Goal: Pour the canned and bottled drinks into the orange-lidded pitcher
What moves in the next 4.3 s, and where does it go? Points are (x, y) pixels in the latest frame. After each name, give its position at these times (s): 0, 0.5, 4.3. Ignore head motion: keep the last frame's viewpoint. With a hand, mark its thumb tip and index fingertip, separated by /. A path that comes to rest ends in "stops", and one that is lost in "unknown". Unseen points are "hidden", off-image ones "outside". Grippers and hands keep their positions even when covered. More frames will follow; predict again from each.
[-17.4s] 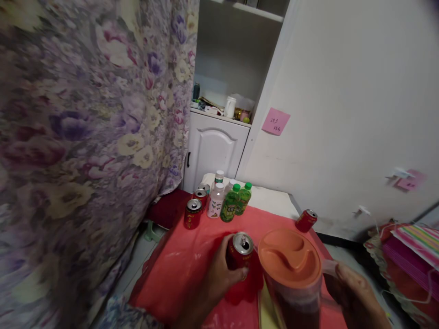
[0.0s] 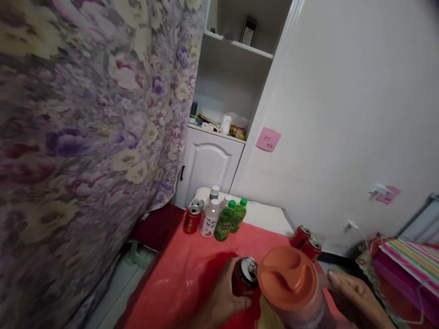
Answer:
orange-lidded pitcher: (294, 296) (300, 296) (310, 294)
right hand: (326, 273)/(335, 301) (331, 271)/(336, 298) (337, 260)/(343, 291)

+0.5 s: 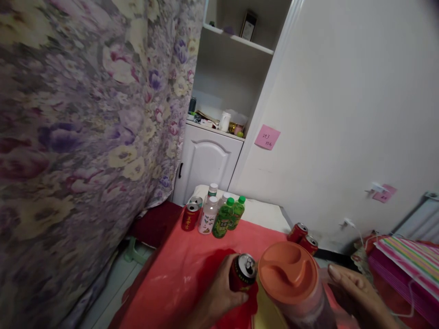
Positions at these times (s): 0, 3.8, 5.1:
orange-lidded pitcher: (296, 292) (306, 290) hidden
right hand: (327, 267)/(331, 294) (332, 257)/(337, 287) unknown

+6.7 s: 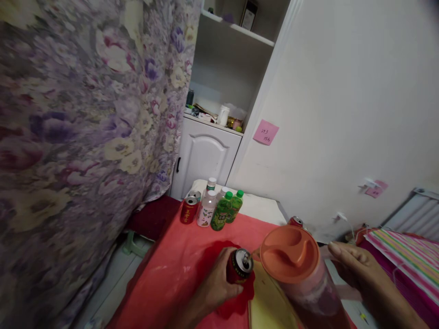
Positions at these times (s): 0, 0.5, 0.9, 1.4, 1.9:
orange-lidded pitcher: (302, 277) (301, 278) (292, 282) (284, 286) (286, 293)
red can with black top band: (239, 268) (240, 268) (239, 268) (237, 268) (231, 263)
left hand: (239, 291)/(243, 255) (239, 292)/(243, 256) (239, 293)/(244, 256) (242, 290)/(243, 255) (238, 279)/(236, 244)
right hand: (326, 243)/(338, 274) (325, 244)/(326, 267) unknown

